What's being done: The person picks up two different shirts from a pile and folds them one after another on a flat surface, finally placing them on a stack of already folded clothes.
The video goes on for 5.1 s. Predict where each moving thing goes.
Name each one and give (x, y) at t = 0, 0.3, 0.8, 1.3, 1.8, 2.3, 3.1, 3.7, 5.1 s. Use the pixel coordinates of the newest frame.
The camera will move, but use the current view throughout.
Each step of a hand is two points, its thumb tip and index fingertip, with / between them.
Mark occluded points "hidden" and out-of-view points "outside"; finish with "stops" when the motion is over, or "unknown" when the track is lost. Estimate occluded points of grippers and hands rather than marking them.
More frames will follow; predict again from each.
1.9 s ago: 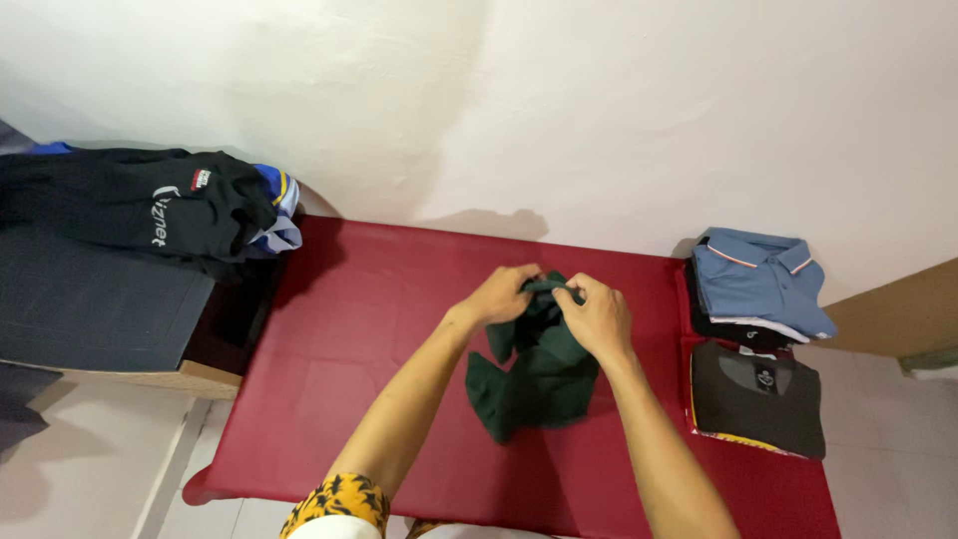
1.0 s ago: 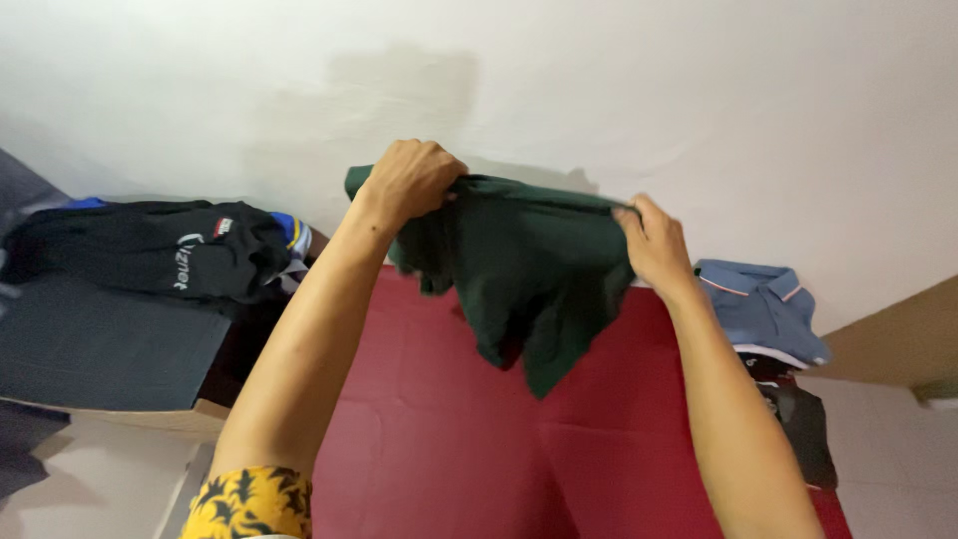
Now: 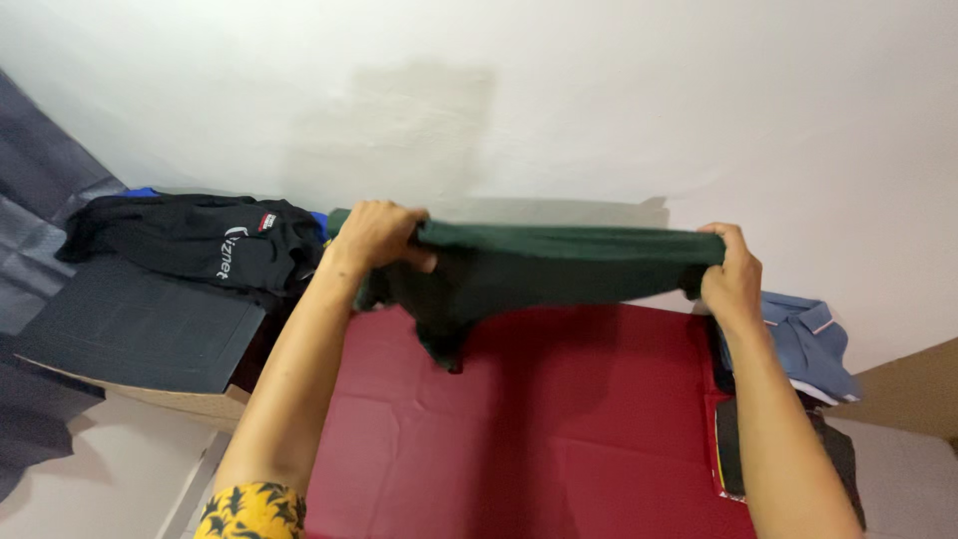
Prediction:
dark green T-shirt: (509, 273) (498, 275) (504, 290) (498, 291) (528, 244) (525, 214) (502, 389) (497, 418) (483, 417)
left hand: (427, 244)/(416, 223) (385, 210)/(397, 204) (402, 227)/(399, 229) (407, 277)/(411, 242) (417, 154)/(424, 144) (426, 154)/(432, 148) (368, 483)/(394, 460) (366, 515)/(354, 473) (363, 370)/(350, 367)
right hand: (724, 273)/(707, 237) (655, 307)/(657, 268) (669, 299)/(673, 287) (680, 307)/(675, 296) (700, 244)/(708, 231) (692, 233)/(707, 215) (629, 525)/(617, 505) outside (610, 357)/(640, 356)

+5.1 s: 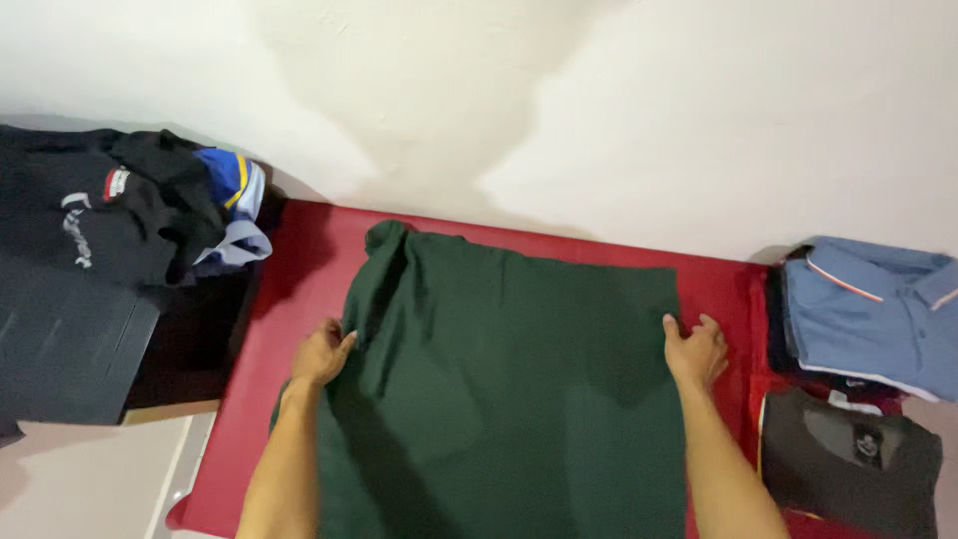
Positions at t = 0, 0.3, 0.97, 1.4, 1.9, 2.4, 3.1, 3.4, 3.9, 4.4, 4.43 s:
dark green T-shirt: (501, 397) (496, 381) (508, 375) (505, 376) (496, 396) (493, 394) (500, 384) (494, 378) (498, 395) stops
left hand: (349, 335)/(333, 325) (331, 300)/(307, 292) (359, 224)/(347, 223) (349, 262)/(321, 253) (340, 362)/(328, 349) (298, 357)/(280, 350) (316, 455)/(301, 451) (299, 475)/(289, 467) (469, 511)/(463, 477) (336, 455)/(306, 427) (353, 455)/(324, 425)
right hand: (667, 319)/(706, 316) (667, 292)/(681, 297) (689, 272)/(706, 275) (680, 268)/(717, 266) (647, 400)/(692, 390) (661, 442)/(702, 441) (669, 519)/(702, 530) outside (555, 500)/(578, 469) (651, 509)/(695, 496) (630, 503)/(672, 487)

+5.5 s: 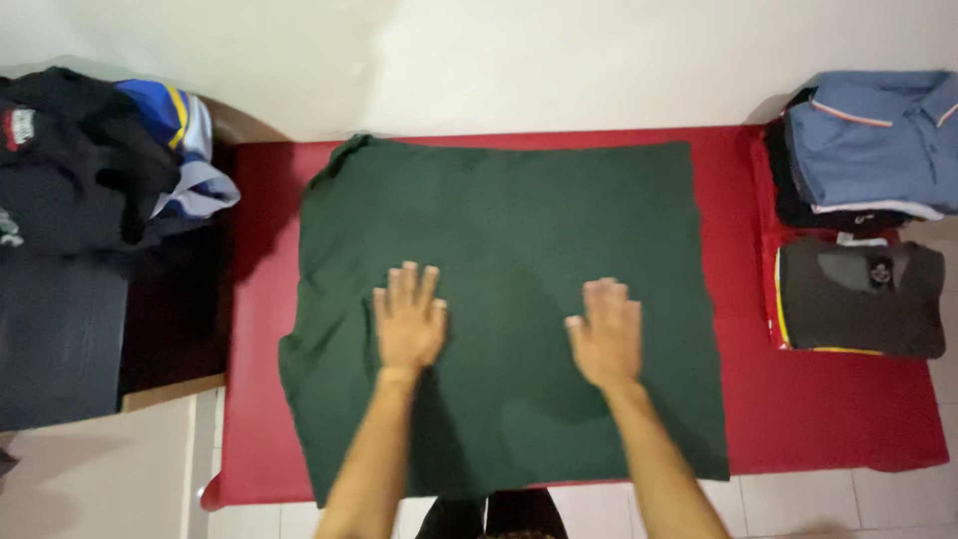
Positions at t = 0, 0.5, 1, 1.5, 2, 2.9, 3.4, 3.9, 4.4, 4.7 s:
dark green T-shirt: (501, 314) (501, 314) (501, 314) (519, 284) (520, 286) (516, 305) stops
left hand: (439, 304)/(429, 268) (489, 248)/(482, 213) (476, 194)/(455, 158) (356, 132)/(319, 107) (320, 116)/(326, 122) (448, 189)/(426, 153) (474, 245)/(452, 212) (492, 330)/(476, 293) (394, 373)/(363, 344) (466, 403)/(454, 365)
right hand: (573, 322)/(595, 285) (544, 275)/(554, 235) (545, 217)/(556, 174) (629, 165)/(653, 135) (628, 164)/(650, 134) (607, 199)/(630, 166) (609, 254)/(637, 220) (558, 320)/(579, 280) (626, 367)/(662, 341) (578, 396)/(600, 359)

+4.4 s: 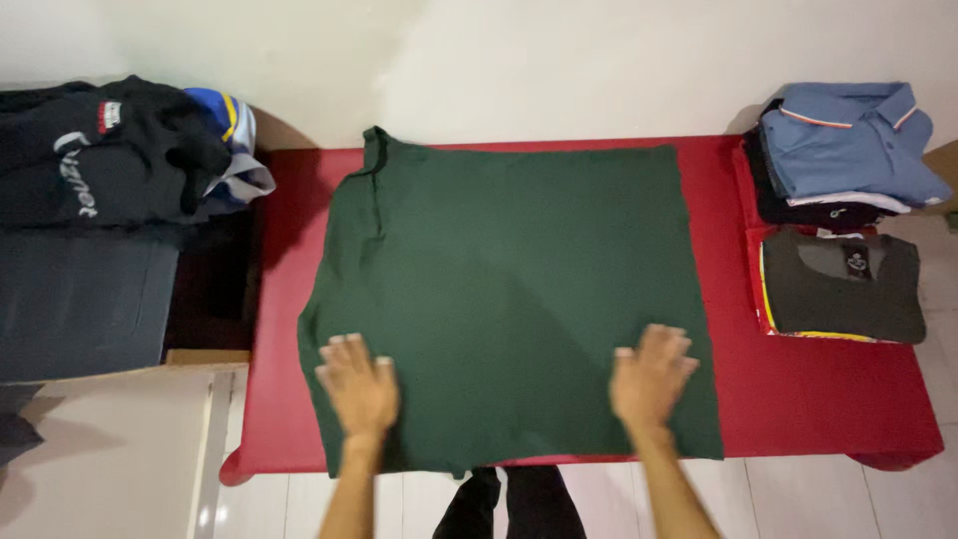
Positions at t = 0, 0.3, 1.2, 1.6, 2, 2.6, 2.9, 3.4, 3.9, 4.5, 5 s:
left hand: (391, 361)/(362, 332) (461, 387)/(449, 350) (376, 370)/(364, 353) (314, 242)/(291, 233) (333, 218)/(333, 224) (334, 246)/(326, 228) (357, 289)/(340, 259) (438, 361)/(423, 327) (466, 413)/(445, 374) (370, 451)/(327, 440) (343, 452)/(341, 438)
right hand: (615, 354)/(648, 328) (568, 381)/(589, 345) (514, 365)/(522, 326) (426, 266)/(433, 230) (389, 227)/(394, 193) (395, 239)/(408, 202) (495, 280)/(514, 245) (538, 362)/(555, 324) (564, 401)/(587, 362) (696, 427)/(725, 401) (705, 411)/(719, 399)

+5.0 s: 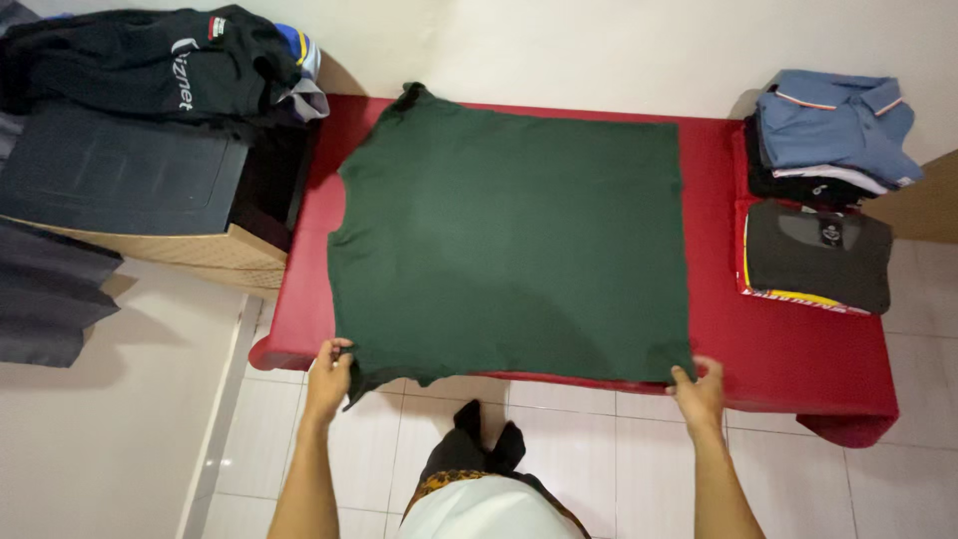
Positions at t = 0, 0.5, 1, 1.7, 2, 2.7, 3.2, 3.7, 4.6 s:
dark green T-shirt: (512, 243) (495, 217) (507, 208) (502, 208) (507, 211) (495, 205) (509, 205) stops
left hand: (346, 354)/(346, 344) (334, 249)/(329, 237) (355, 192)/(363, 195) (362, 229)/(344, 217) (359, 227)/(350, 224) (356, 210)/(348, 215) (358, 173)/(363, 168) (342, 273)/(329, 264) (341, 263)/(337, 241)
right hand: (676, 367)/(691, 360) (680, 284)/(681, 277) (674, 241)/(684, 244) (461, 236)/(453, 223) (432, 241)/(423, 233) (444, 199)/(447, 196) (464, 181)/(469, 160) (456, 259)/(451, 233) (445, 274)/(454, 230)

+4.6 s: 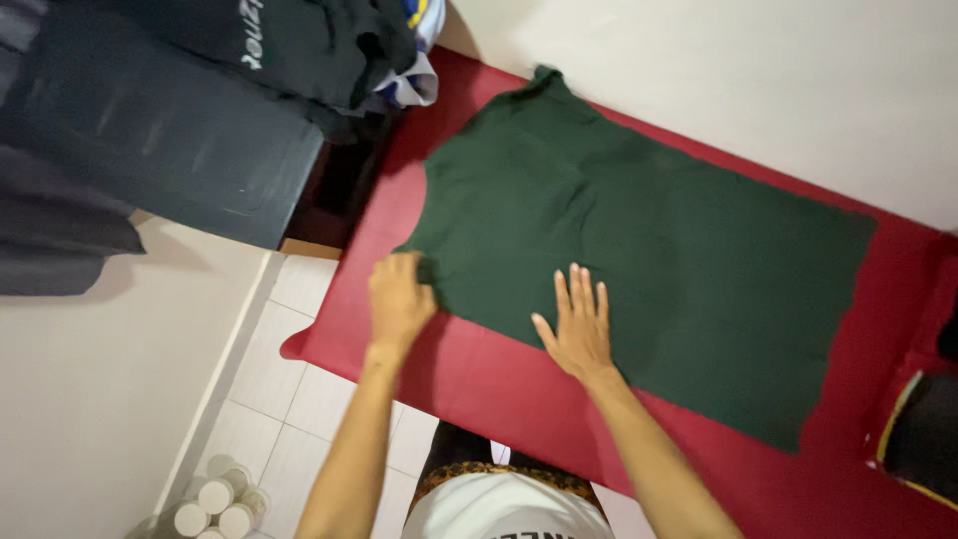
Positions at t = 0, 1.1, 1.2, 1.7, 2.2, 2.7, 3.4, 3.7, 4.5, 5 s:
dark green T-shirt: (629, 262) (607, 267) (611, 269) (613, 258) stops
left hand: (417, 284)/(418, 255) (609, 291)/(607, 284) (612, 293)/(609, 286) (568, 322)/(567, 285) (491, 290)/(485, 253) (488, 189)/(483, 178) (465, 213)/(467, 185) (463, 233)/(457, 193) (503, 146)/(496, 119) (441, 216)/(450, 205)
right hand: (532, 324)/(558, 275) (784, 379)/(793, 364) (790, 377)/(801, 360) (719, 381)/(751, 354) (573, 335)/(591, 294) (584, 218)/(611, 199) (477, 242)/(481, 203) (510, 187)/(526, 143) (565, 202)/(576, 184) (537, 273)/(542, 262)

